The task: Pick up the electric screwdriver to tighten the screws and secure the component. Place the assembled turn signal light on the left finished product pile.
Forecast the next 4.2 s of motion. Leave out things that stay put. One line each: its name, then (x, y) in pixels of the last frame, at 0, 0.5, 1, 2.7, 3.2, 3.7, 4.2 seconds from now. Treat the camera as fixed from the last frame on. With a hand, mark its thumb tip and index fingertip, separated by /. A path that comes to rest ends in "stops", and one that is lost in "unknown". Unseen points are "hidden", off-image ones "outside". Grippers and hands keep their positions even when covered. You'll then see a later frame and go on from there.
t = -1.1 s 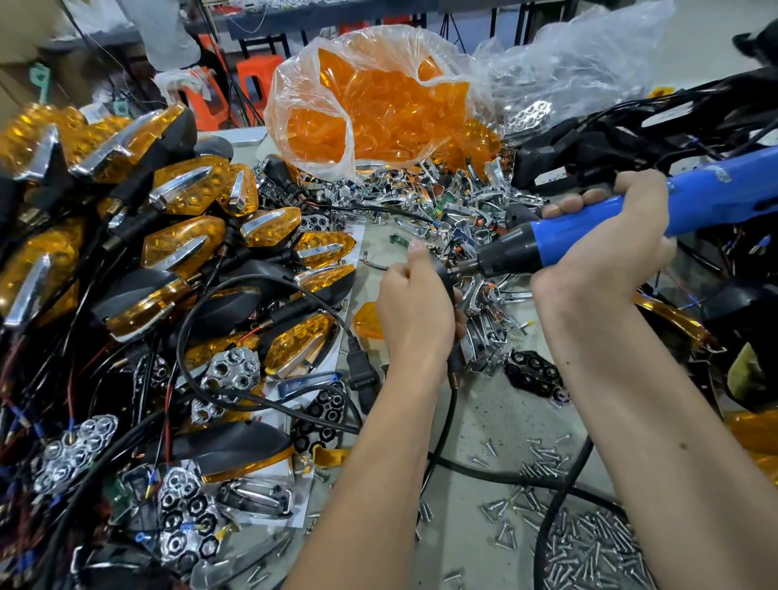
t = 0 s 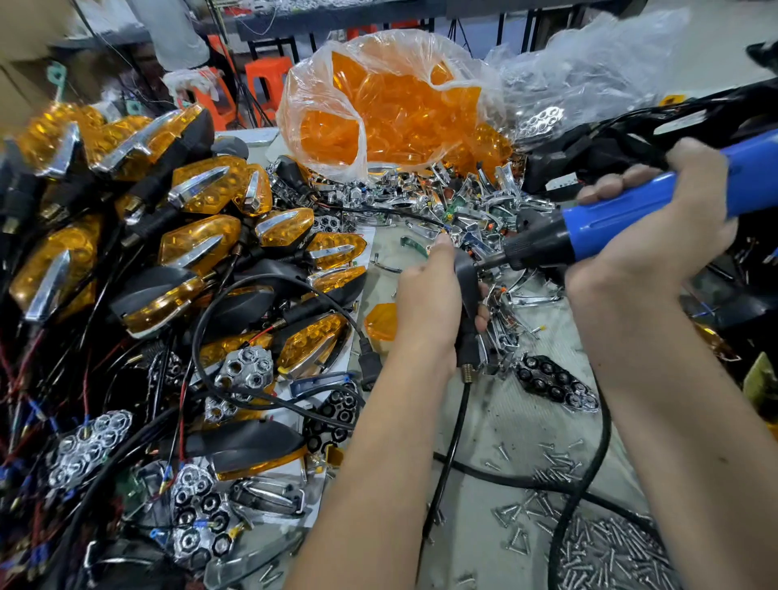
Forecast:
black and amber turn signal light with cable: (466, 290) (462, 288) (404, 261) (483, 223) outside outside (9, 122)
left hand: (445, 237)/(466, 270) (434, 232)/(458, 269) (384, 218)/(425, 246) (451, 208)/(472, 258) outside outside outside

